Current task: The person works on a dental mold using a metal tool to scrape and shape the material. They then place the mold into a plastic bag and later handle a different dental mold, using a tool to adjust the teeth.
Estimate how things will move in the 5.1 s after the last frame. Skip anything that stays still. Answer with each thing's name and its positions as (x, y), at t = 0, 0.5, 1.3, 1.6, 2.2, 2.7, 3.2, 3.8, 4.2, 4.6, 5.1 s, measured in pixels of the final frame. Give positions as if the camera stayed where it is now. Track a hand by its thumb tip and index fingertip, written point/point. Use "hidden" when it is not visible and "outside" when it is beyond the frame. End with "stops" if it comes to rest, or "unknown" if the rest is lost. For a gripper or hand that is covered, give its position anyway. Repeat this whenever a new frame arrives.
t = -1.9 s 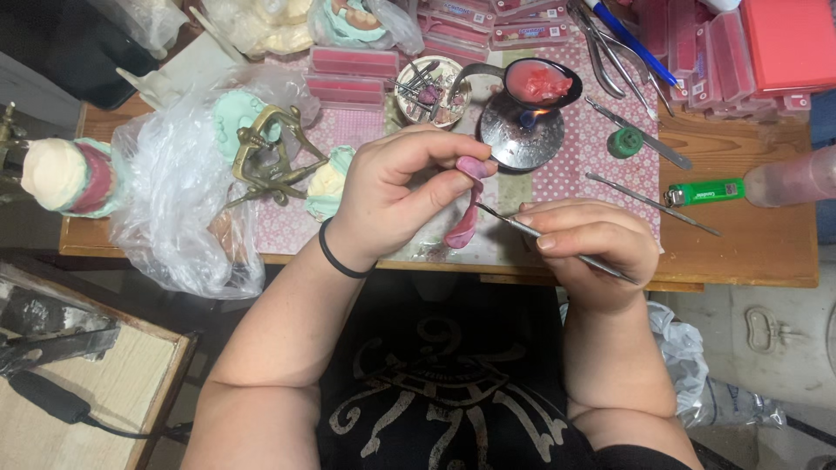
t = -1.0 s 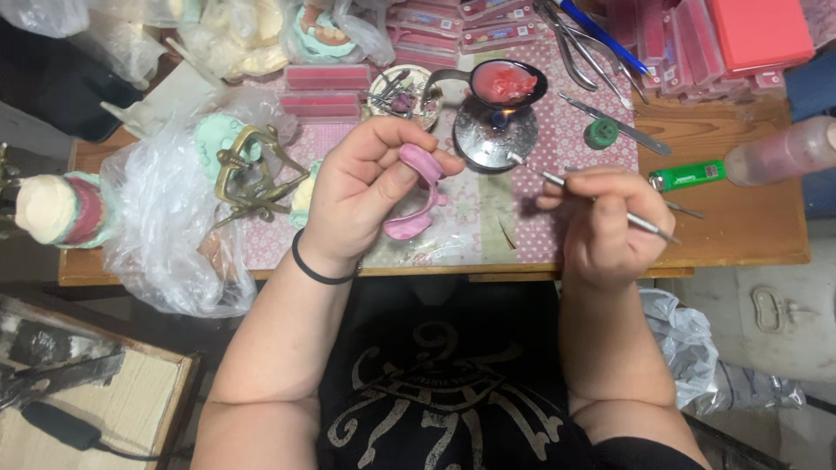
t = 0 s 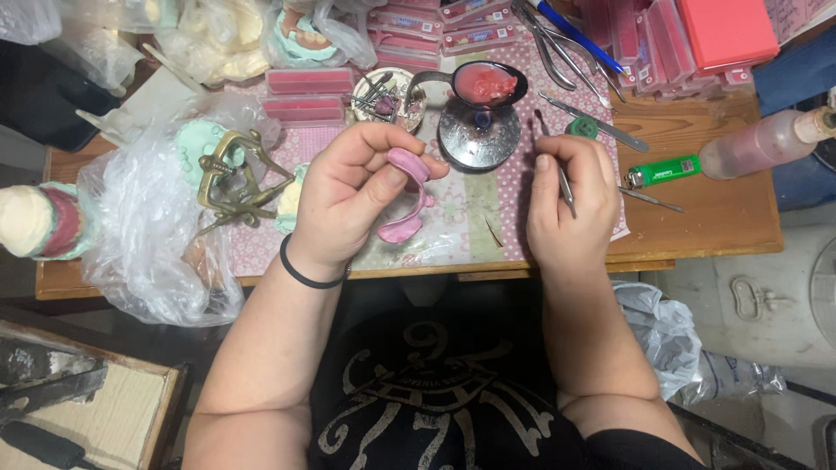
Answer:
pink wax denture: (418, 196) (419, 196) (433, 205) (445, 207) (449, 210) (438, 242) (249, 192) (233, 223) (421, 198) (418, 183) (419, 192)
metal wax knife with thick handle: (558, 164) (545, 176) (532, 232) (602, 139) (570, 133) (613, 133) (567, 162) stops
round metal alcohol burner: (478, 134) (478, 134) (478, 134) (478, 134) (479, 137) (487, 159) stops
left hand: (406, 167)/(419, 141) (413, 168)/(426, 143) (426, 184)/(430, 160) (434, 192)/(430, 168) (451, 187)/(452, 182) (440, 218)/(443, 205) (221, 206)/(185, 211) (220, 252)/(170, 231) (421, 226)/(407, 211) (421, 216)/(390, 217) (338, 232)/(311, 214)
right hand: (550, 151)/(541, 145) (536, 165)/(527, 154) (516, 239)/(517, 235) (592, 132)/(578, 127) (547, 146)/(555, 135) (574, 180)/(580, 138) (572, 168)/(559, 156) (413, 251)/(426, 250) (540, 196)/(544, 207) (662, 121)/(669, 110) (680, 129)/(675, 117)

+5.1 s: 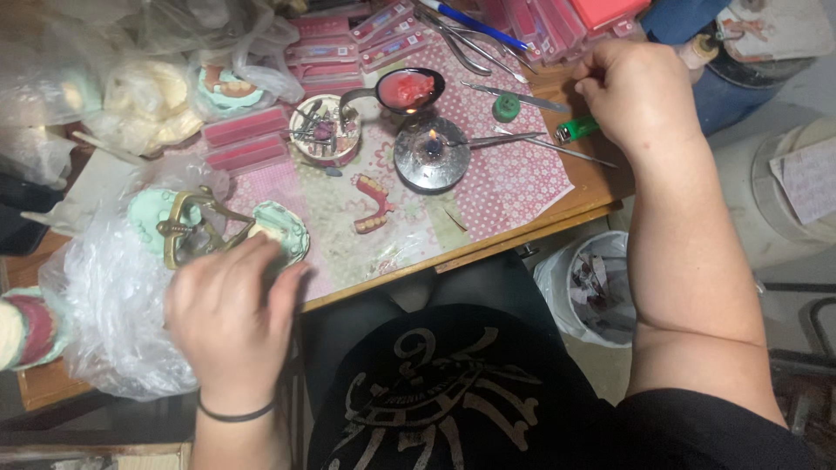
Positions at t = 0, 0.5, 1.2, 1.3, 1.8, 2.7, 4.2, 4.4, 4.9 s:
thin double-ended metal carver: (556, 148) (556, 148) (592, 197) (549, 215) (343, 298) (344, 302) (342, 316) stops
brass articulator half with green and cream dental mold: (248, 231) (248, 231) (248, 231) (248, 231) (248, 231) (283, 252) (293, 257) (292, 258) (305, 253)
left hand: (307, 258)/(278, 249) (300, 269)/(270, 249) (195, 295)/(82, 285) (211, 286)/(101, 256) (220, 243)/(165, 239) (257, 236)/(257, 198) (266, 237)/(276, 226) (262, 237)/(279, 228) (268, 235)/(293, 233)
right hand: (590, 86)/(583, 77) (577, 125)/(568, 124) (585, 197)/(577, 184) (548, 212)/(550, 214) (351, 286)/(358, 280) (358, 279)/(377, 274) (356, 290)/(380, 291) (356, 290)/(378, 289) (346, 284)/(367, 288)

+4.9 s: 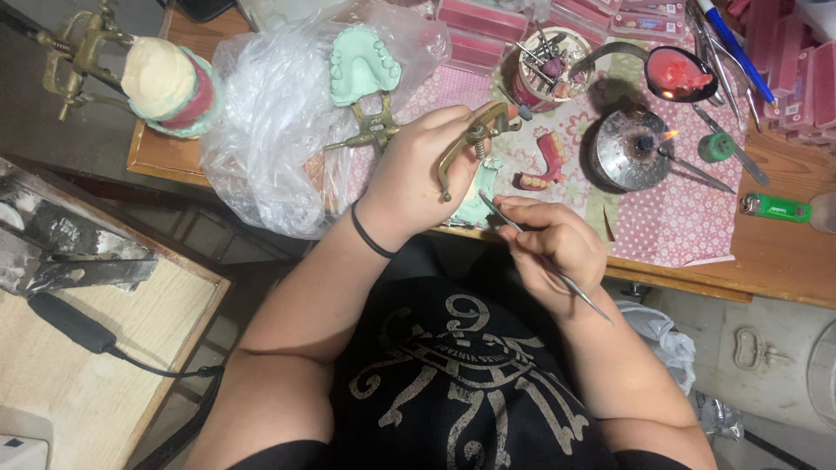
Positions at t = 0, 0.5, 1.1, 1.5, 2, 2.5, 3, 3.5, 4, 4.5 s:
thin double-ended metal carver: (546, 258) (560, 257) (562, 252) (546, 253) (535, 255) (632, 267) outside outside outside outside
brass articulator half with green and cream dental mold: (470, 176) (470, 178) (468, 175) (468, 175) (467, 173) (462, 170) (649, 208) (761, 191) (751, 240) (738, 295)
left hand: (472, 140)/(484, 151) (469, 143)/(485, 154) (471, 140)/(479, 150) (465, 142)/(465, 156) (463, 137)/(459, 157) (484, 134)/(487, 101) (699, 209)/(703, 129) (766, 180)/outside (723, 230)/outside (826, 291)/outside
right hand: (498, 228)/(515, 243) (506, 233)/(527, 240) (510, 230)/(531, 239) (496, 227)/(514, 238) (494, 221)/(501, 228) (586, 234)/(615, 255) outside outside outside/(812, 251) outside/(808, 385)

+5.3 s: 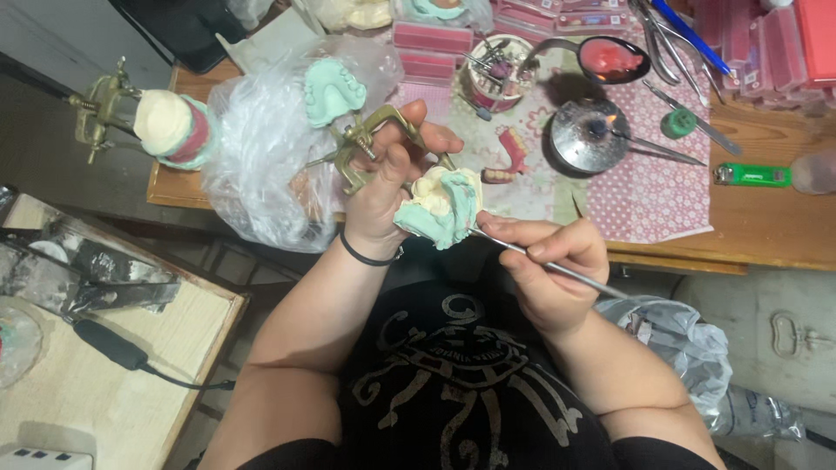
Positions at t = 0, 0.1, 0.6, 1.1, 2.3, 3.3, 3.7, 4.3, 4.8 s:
thin double-ended metal carver: (554, 266) (546, 268) (533, 264) (543, 258) (549, 251) (534, 253) (521, 252) (529, 254) (532, 238)
left hand: (400, 145)/(419, 106) (395, 144)/(409, 104) (386, 144)/(396, 110) (391, 153)/(399, 118) (391, 154)/(392, 125) (380, 141)/(392, 111) (378, 143)/(387, 111) (382, 139)/(403, 109) (393, 128)/(428, 107)
right hand: (505, 257)/(538, 258) (496, 256)/(528, 257) (480, 247)/(506, 253) (493, 251)/(520, 253) (493, 243)/(521, 244) (479, 234)/(506, 242) (475, 230)/(501, 240) (469, 228)/(494, 236) (472, 215)/(496, 226)

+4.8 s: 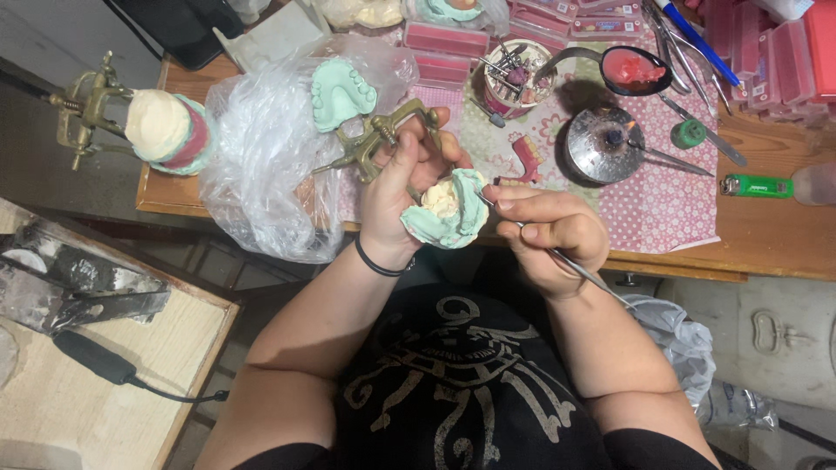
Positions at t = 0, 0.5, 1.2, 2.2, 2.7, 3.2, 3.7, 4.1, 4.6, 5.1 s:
thin double-ended metal carver: (555, 252) (547, 243) (546, 255) outside outside outside (704, 359) (486, 292) (503, 285) (591, 303)
brass articulator half with green and cream dental mold: (430, 192) (432, 192) (439, 193) (397, 181) (396, 165) (395, 146) (428, 121) (416, 122) (419, 124) (426, 125)
left hand: (408, 134)/(444, 111) (419, 131)/(458, 120) (430, 131)/(463, 122) (376, 140)/(394, 112) unknown
right hand: (493, 227)/(517, 238) (490, 217)/(516, 230) (491, 209)/(508, 226) outside outside (813, 392)/outside (770, 345)/(700, 307) (473, 263)/(475, 215) (480, 252)/(464, 230) (585, 264)/(586, 255)

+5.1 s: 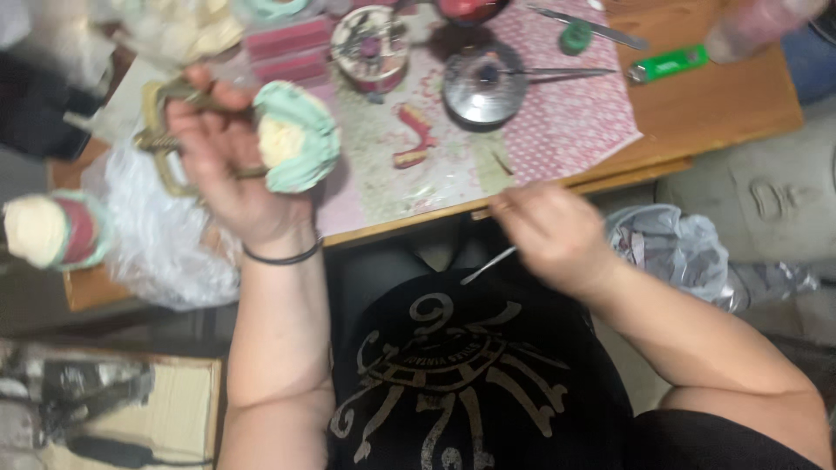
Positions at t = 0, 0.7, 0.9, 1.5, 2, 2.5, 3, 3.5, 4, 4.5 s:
thin double-ended metal carver: (520, 245) (748, 252) (718, 248) (515, 216) (486, 195) (533, 184) (515, 177) (450, 236) stops
brass articulator half with green and cream dental mold: (265, 136) (313, 137) (321, 147) (334, 197) (323, 191) stops
left hand: (186, 128)/(194, 94) (298, 140)/(264, 84) (331, 166)/(284, 101) (374, 231)/(311, 182) (359, 218)/(298, 185) stops
right hand: (503, 210)/(500, 200) (732, 243)/(731, 249) (781, 223)/(738, 243) (471, 213)/(478, 195) (433, 204)/(455, 175) (510, 198)/(495, 176) (464, 186)/(463, 176) (387, 221)/(412, 227) stops

